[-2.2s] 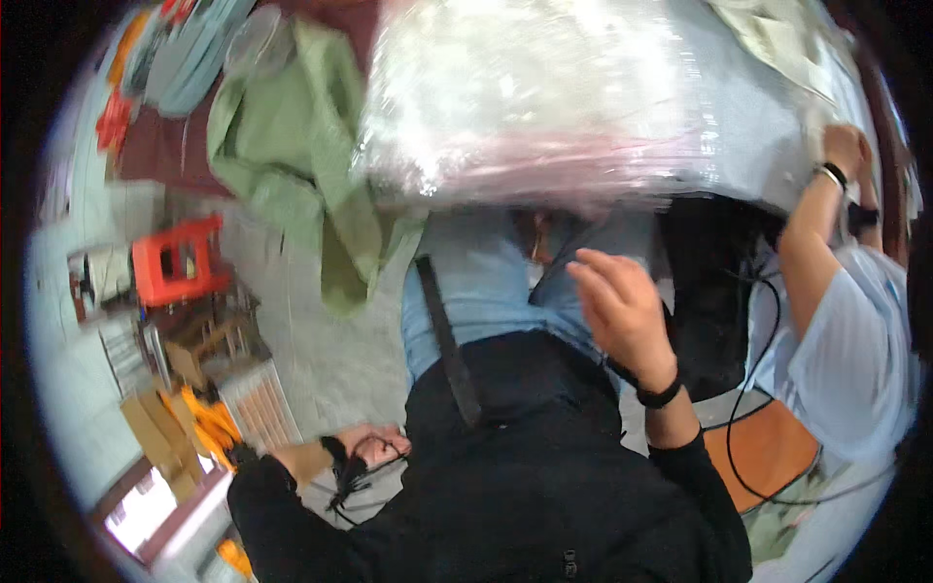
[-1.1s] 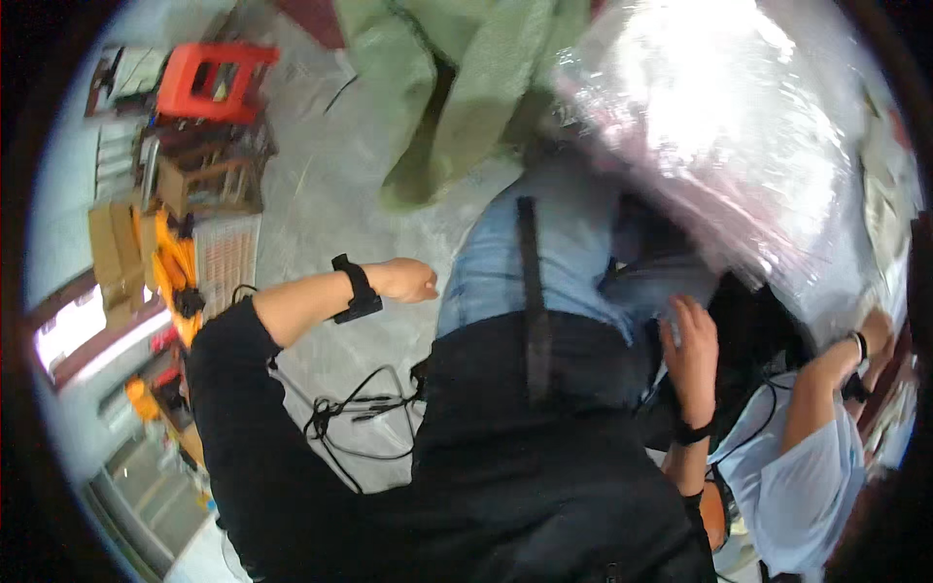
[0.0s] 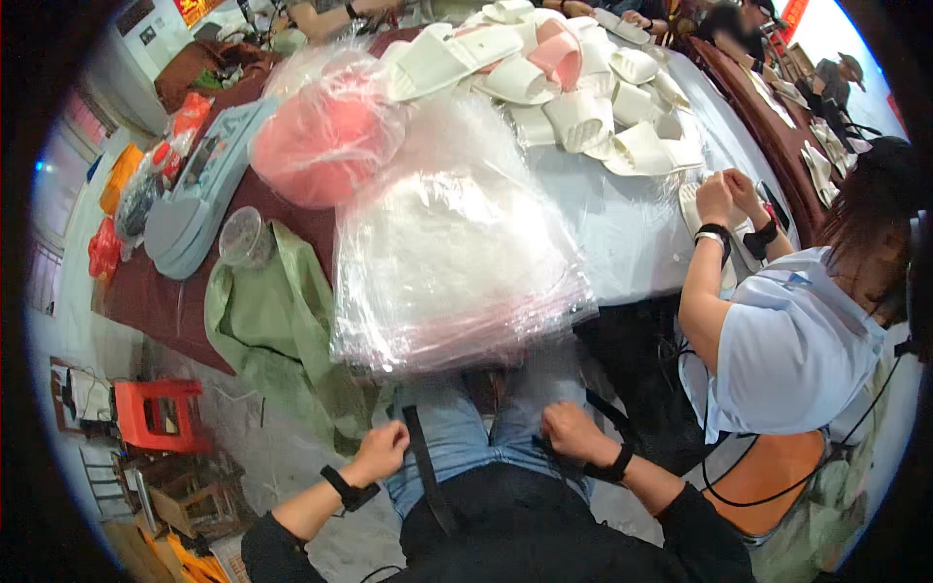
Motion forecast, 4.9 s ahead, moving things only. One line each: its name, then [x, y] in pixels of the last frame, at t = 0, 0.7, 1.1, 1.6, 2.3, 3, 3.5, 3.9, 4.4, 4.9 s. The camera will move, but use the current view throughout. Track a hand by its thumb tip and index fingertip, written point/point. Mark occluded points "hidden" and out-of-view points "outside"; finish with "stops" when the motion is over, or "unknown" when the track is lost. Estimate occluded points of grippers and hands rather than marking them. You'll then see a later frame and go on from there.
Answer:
left hand: [407, 440]/[404, 437] [497, 362]/[504, 354] [480, 343]/[485, 330] [525, 397]/[535, 372] [502, 384]/[504, 358] [429, 310]/[416, 275] [429, 317]/[416, 286] [437, 320]/[424, 288] [431, 314]/[420, 281] [430, 313]/[419, 284]
right hand: [548, 428]/[550, 425] [437, 471]/[418, 422] [405, 428]/[404, 407] [461, 298]/[441, 308] [448, 320]/[438, 294] [468, 299]/[468, 259] [486, 294]/[486, 257] [493, 296]/[491, 260] [488, 289]/[487, 255] [489, 289]/[489, 255]

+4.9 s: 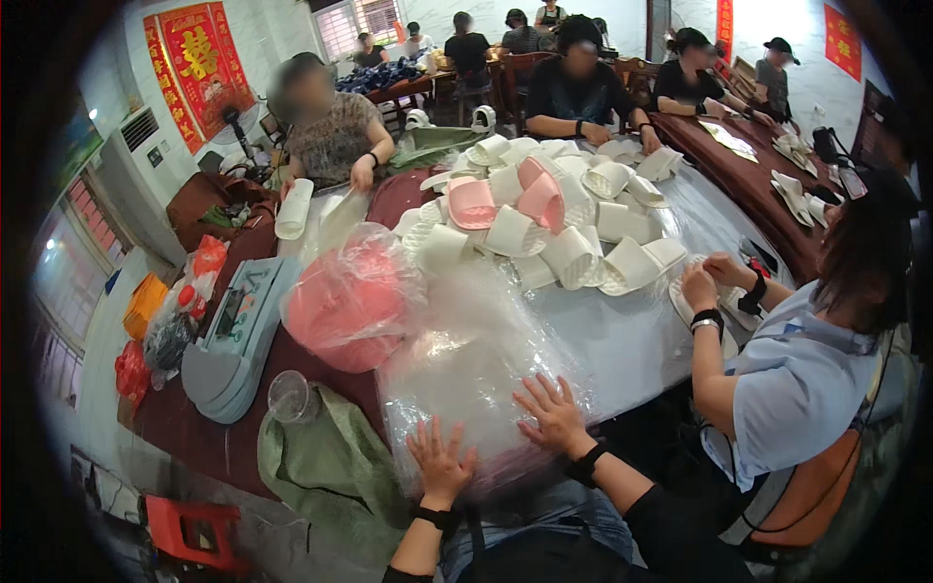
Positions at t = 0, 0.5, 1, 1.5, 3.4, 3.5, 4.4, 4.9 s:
pair of white slippers: [561, 262] [561, 262] [561, 262] [561, 262] [507, 316] [495, 322] [487, 391] [493, 400]
right hand: [521, 423]/[516, 394] [524, 422]/[521, 394] [527, 425]/[523, 397] [562, 342]/[565, 322] [580, 375]/[555, 378] [574, 380]/[549, 382] [486, 434]/[480, 394] [488, 440]/[502, 407]

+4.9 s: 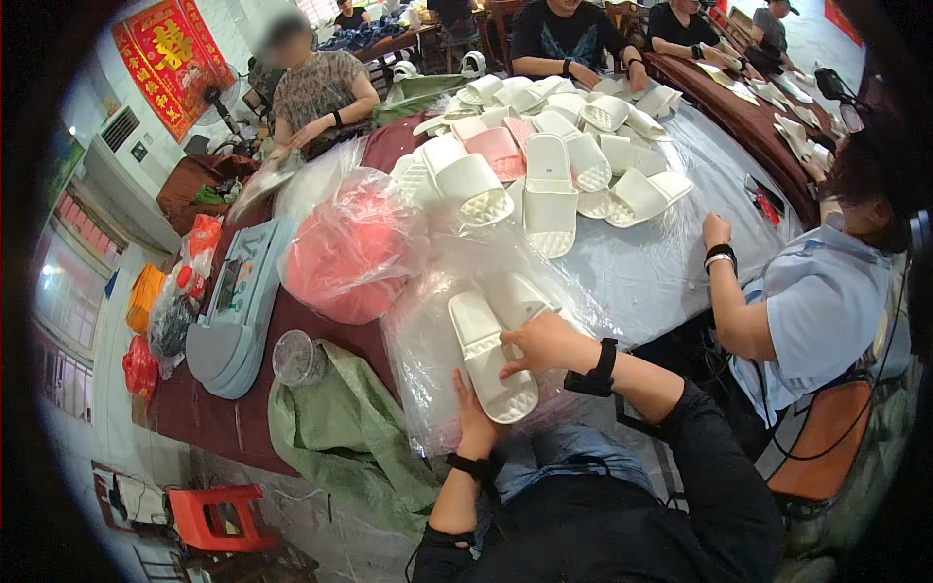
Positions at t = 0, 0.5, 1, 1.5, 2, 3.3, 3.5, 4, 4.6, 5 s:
pair of white slippers: [507, 335] [516, 330] [523, 334] [518, 334] [485, 384] [502, 353] [506, 351] [489, 352] [502, 395] [542, 459]
left hand: [518, 402]/[508, 368] [512, 390]/[506, 364] [512, 393]/[508, 367] [511, 391]/[508, 365] [512, 410]/[506, 379] [487, 423]/[486, 402] [488, 422]/[490, 399] [489, 425]/[491, 402] [493, 427]/[491, 404] [479, 404]/[474, 380]
right hand: [504, 380]/[516, 345] [514, 327]/[510, 324] [530, 318]/[528, 311] [565, 322]/[570, 296] [531, 414]/[536, 386] [512, 387]/[518, 350] [505, 363]/[512, 327] [505, 374]/[482, 346] [519, 401]/[504, 375] [565, 448]/[546, 437]

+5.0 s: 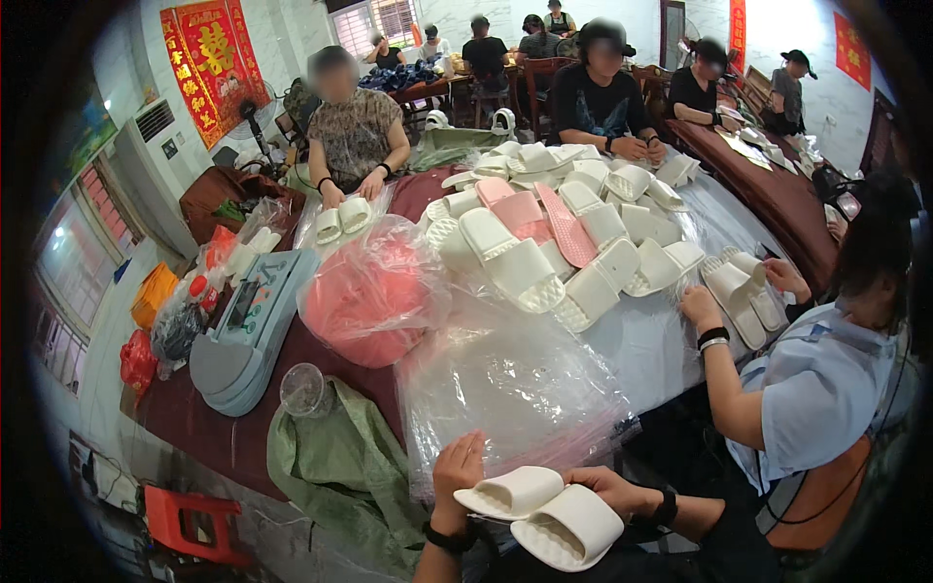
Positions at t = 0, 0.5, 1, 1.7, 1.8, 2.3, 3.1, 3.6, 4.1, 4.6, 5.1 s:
pair of white slippers: [545, 513] [559, 487] [577, 440] [503, 405] [500, 404] [479, 413] [480, 422] [483, 433] [477, 431] [456, 445] [367, 523]
clear plastic bag: [504, 391] [513, 391] [513, 401] [495, 391] [488, 402] [475, 409] [472, 421] [474, 429] [467, 430] [461, 443] [368, 522]
green woven sack: [341, 463] [341, 463] [341, 463] [341, 463] [341, 463] [341, 463] [341, 463] [341, 463] [341, 463] [361, 466] [348, 461]
left hand: [484, 458]/[482, 434] [477, 449]/[474, 426] [517, 478]/[515, 449] [503, 471]/[491, 450] [526, 482]/[525, 469] [487, 462]/[491, 443] [512, 481]/[529, 474] [526, 505]/[533, 485] [453, 500]/[471, 491] [423, 505]/[396, 491] [453, 533]/[443, 516]
right hand: [567, 504]/[549, 493] [574, 486]/[570, 469] [580, 450]/[582, 433] [534, 424]/[532, 405] [524, 424]/[523, 402] [540, 511]/[532, 473] [530, 489]/[512, 449] [515, 519]/[482, 479] [546, 464]/[539, 446] [570, 413]/[564, 392] [421, 504]/[419, 503]

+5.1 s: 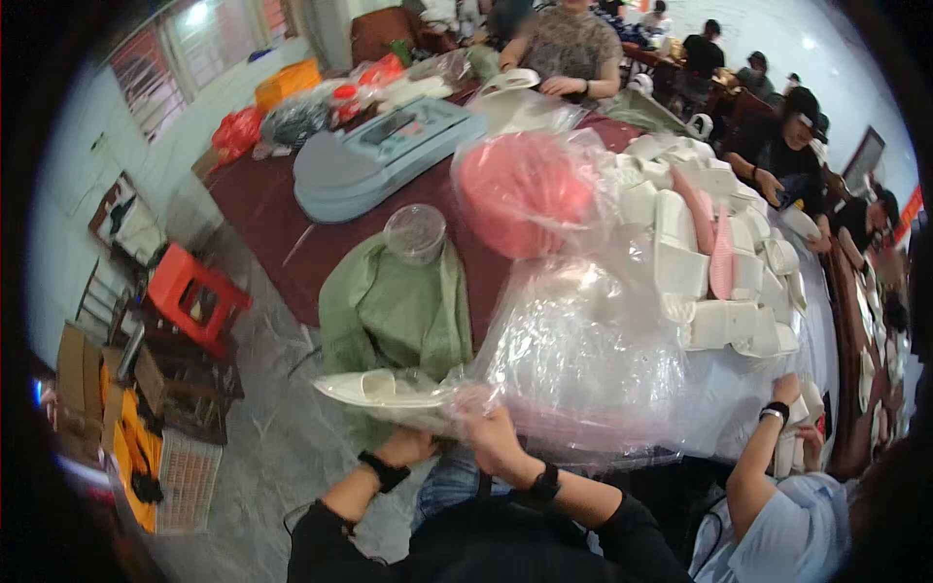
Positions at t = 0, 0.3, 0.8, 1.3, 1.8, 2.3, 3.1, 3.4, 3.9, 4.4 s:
pair of white slippers: [391, 394] [411, 379] hidden hidden hidden hidden hidden hidden hidden hidden
pair of white slippers: [700, 294] [700, 294] [700, 294] [700, 294] [700, 294] [700, 306] [661, 334] [643, 332] [638, 351] [621, 388]
clear plastic bag: [408, 396] [427, 388] hidden hidden hidden hidden hidden hidden hidden hidden
left hand: [444, 445]/[445, 424] [441, 459]/[431, 456] [445, 445]/[442, 431] [450, 377]/[433, 367] [571, 429]/[574, 387] [568, 421]/[580, 387] [569, 420]/[579, 385] [572, 418]/[580, 384] [572, 423]/[581, 388] [557, 423]/[564, 387]
right hand: [456, 405]/[455, 402] [435, 392]/[433, 387] [417, 429]/[417, 391] [561, 376]/[563, 349] [708, 322]/[731, 322] [719, 321]/[714, 333] [640, 364]/[652, 362] [631, 356]/[654, 325] [638, 352]/[644, 342] [618, 387]/[616, 371]

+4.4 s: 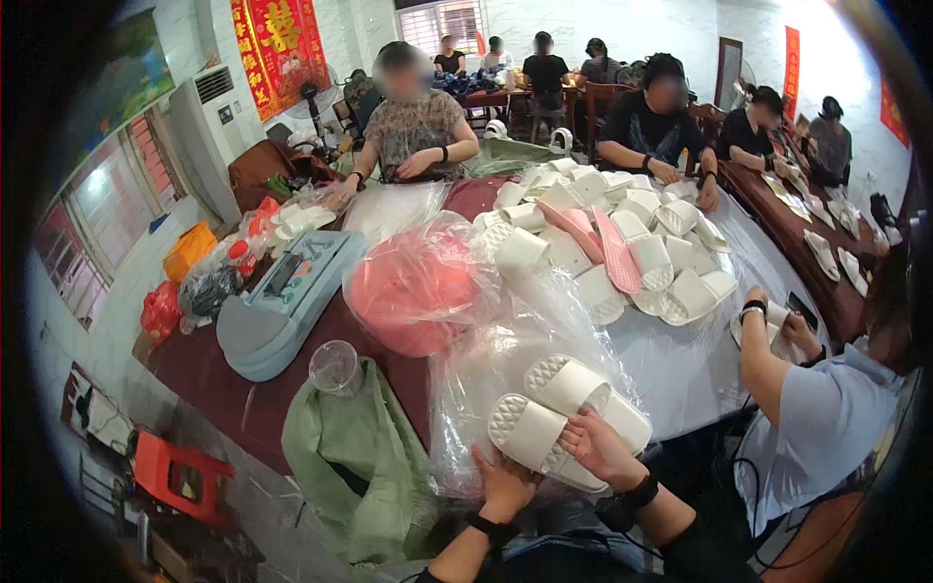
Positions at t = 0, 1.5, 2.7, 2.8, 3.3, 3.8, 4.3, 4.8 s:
pair of white slippers: [569, 423] [595, 503] [628, 482] [623, 489] [621, 487] [632, 485] [648, 486] [648, 472]
left hand: [543, 472]/[533, 439] [541, 469]/[542, 433] [557, 423]/[568, 414] [557, 424]/[567, 414] [560, 453]/[562, 424] [570, 448]/[574, 418] [586, 453]/[589, 427] [582, 469]/[593, 439]
right hand: [575, 419]/[567, 407] [616, 487]/[594, 500] [654, 484]/[631, 489] [649, 484]/[630, 491] [647, 479]/[627, 491] [643, 477]/[630, 488] [659, 472]/[650, 486] [663, 469]/[645, 472]

